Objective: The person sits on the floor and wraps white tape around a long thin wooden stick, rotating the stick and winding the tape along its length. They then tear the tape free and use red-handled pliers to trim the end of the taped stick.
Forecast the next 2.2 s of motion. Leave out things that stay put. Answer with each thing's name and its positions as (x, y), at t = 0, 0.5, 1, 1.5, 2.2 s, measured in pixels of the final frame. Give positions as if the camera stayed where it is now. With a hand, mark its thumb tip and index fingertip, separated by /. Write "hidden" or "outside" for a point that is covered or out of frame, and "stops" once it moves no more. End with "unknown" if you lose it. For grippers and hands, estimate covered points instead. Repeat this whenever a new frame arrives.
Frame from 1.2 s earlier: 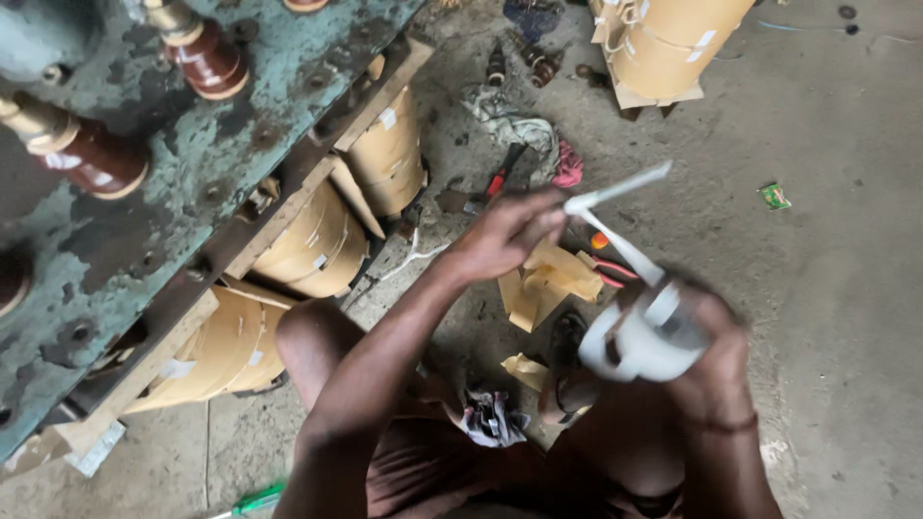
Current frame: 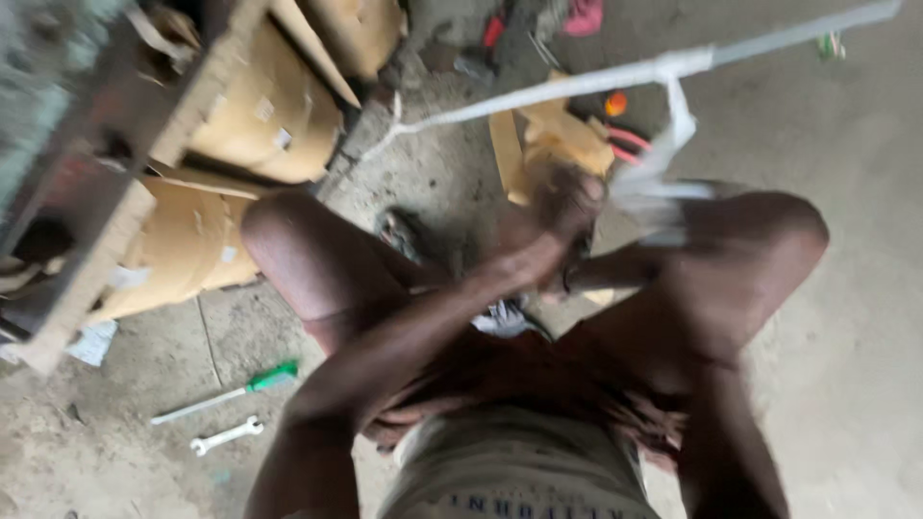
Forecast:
long thin stick wrapped in white tape: (606, 81) (606, 81) (606, 81) outside (568, 57)
red-handled pliers: (623, 144) (623, 144) (623, 144) (630, 132) (689, 145)
left hand: (583, 162)/(575, 147) (460, 211)/(450, 178) (482, 177)/(482, 152) (534, 43)/(532, 24) (623, 132)/(594, 115)
right hand: (672, 206)/(667, 202) (543, 190)/(544, 197) (556, 203)/(554, 217) (598, 143)/(613, 127) (649, 156)/(652, 152)

